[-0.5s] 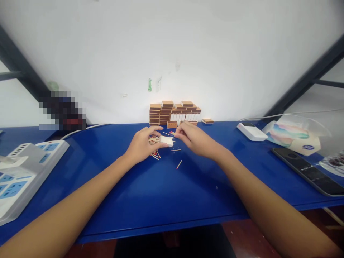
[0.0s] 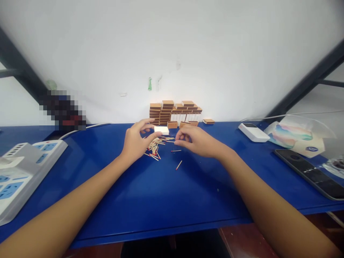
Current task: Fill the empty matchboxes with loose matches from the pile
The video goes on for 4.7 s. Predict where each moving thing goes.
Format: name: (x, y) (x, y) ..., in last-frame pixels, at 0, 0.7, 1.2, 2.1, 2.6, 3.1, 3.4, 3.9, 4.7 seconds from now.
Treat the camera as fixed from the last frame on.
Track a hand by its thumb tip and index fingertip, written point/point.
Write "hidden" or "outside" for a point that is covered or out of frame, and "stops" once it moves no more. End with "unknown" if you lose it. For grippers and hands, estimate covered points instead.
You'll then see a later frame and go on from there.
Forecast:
white matchbox tray: (161, 130) (165, 133) (165, 138) (154, 124) (163, 133) (164, 135) (166, 139) (167, 139) (164, 133)
red-tipped wooden match: (176, 150) (181, 126) hidden hidden hidden hidden hidden hidden hidden
red-tipped wooden match: hidden hidden hidden (168, 141) (173, 144) (174, 144) (179, 132) (169, 137) hidden
left hand: (161, 133)/(156, 119) (165, 139)/(161, 126) (166, 142)/(162, 128) (155, 127)/(150, 120) (163, 134)/(156, 121) (164, 137)/(158, 122) (166, 143)/(161, 126) (171, 146)/(164, 129) (163, 136)/(157, 123)
right hand: (175, 142)/(177, 142) (183, 132)/(181, 131) (181, 134)/(183, 136) (171, 140)/(174, 141) (175, 143)/(179, 146) (177, 143)/(179, 148) (182, 134)/(183, 138) (172, 141)/(174, 143) (178, 140)/(182, 143)

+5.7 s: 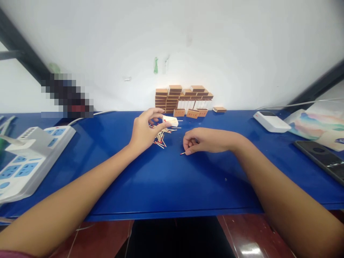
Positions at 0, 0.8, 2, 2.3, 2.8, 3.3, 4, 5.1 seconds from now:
white matchbox tray: (170, 121) (167, 119) (164, 116) (163, 116) (168, 125) (171, 122) (159, 112) (170, 120)
red-tipped wooden match: hidden hidden hidden (171, 127) (178, 119) (178, 115) hidden hidden
left hand: (171, 126)/(165, 114) (167, 122)/(161, 113) (164, 118)/(158, 110) (162, 118)/(156, 111) (168, 128)/(162, 117) (170, 125)/(163, 117) (158, 114)/(150, 108) (169, 123)/(161, 114)
right hand: (185, 154)/(188, 154) (178, 130)/(180, 131) (172, 127)/(171, 122) (171, 127)/(173, 128) (179, 119)/(181, 121) (181, 114)/(183, 121) (174, 123)/(174, 124) (177, 114)/(177, 116)

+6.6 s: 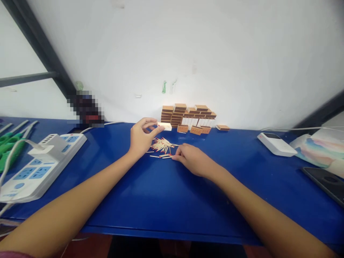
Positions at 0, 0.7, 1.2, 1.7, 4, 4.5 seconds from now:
white matchbox tray: (164, 126) (171, 133) (171, 135) (178, 141) (175, 135) (170, 130)
red-tipped wooden match: (167, 156) (179, 152) (180, 154) (177, 137) hidden hidden
left hand: (164, 127)/(157, 121) (171, 134)/(165, 128) (172, 136)/(166, 129) (179, 146)/(171, 134) (174, 137)/(167, 129) (170, 132)/(163, 126)
right hand: (173, 156)/(177, 159) (183, 154)/(185, 156) (186, 154)/(188, 157) (183, 139)/(183, 140) (186, 166)/(172, 152) (191, 137)/(191, 140)

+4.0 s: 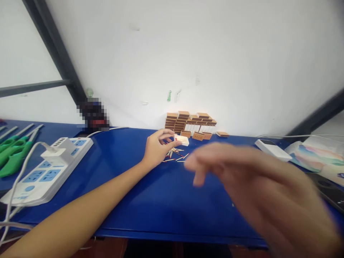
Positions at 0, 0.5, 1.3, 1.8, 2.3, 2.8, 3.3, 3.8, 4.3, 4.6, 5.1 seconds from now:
white matchbox tray: (182, 140) (176, 136) (177, 138) (179, 141) (184, 141) (175, 133) (178, 138) (178, 141) (185, 144) (187, 144) (186, 142)
red-tipped wooden match: (186, 156) (186, 156) (185, 155) (190, 139) (185, 138) hidden hidden hidden hidden hidden hidden
red-tipped wooden match: (181, 161) (181, 161) (181, 161) (181, 161) (181, 161) (180, 160) (180, 162) (186, 147) (196, 131) (187, 138) (187, 135)
left hand: (181, 142)/(174, 135) (176, 138)/(169, 132) (177, 139)/(170, 133) (180, 143)/(173, 137) (184, 144)/(178, 135) (174, 134)/(169, 130) (178, 139)/(174, 134) (178, 140)/(175, 135) (185, 146)/(180, 140) (187, 148)/(181, 137) (186, 146)/(179, 135)
right hand: (201, 166)/(186, 154) (195, 143)/(194, 145) (187, 156)/(187, 157) (193, 138)/(187, 136) (189, 136)/(188, 138) (181, 164)/(183, 164) (182, 161)/(184, 164) (190, 147)/(185, 147) (194, 132)/(191, 130) (191, 134)/(192, 136) (190, 135)/(189, 139)

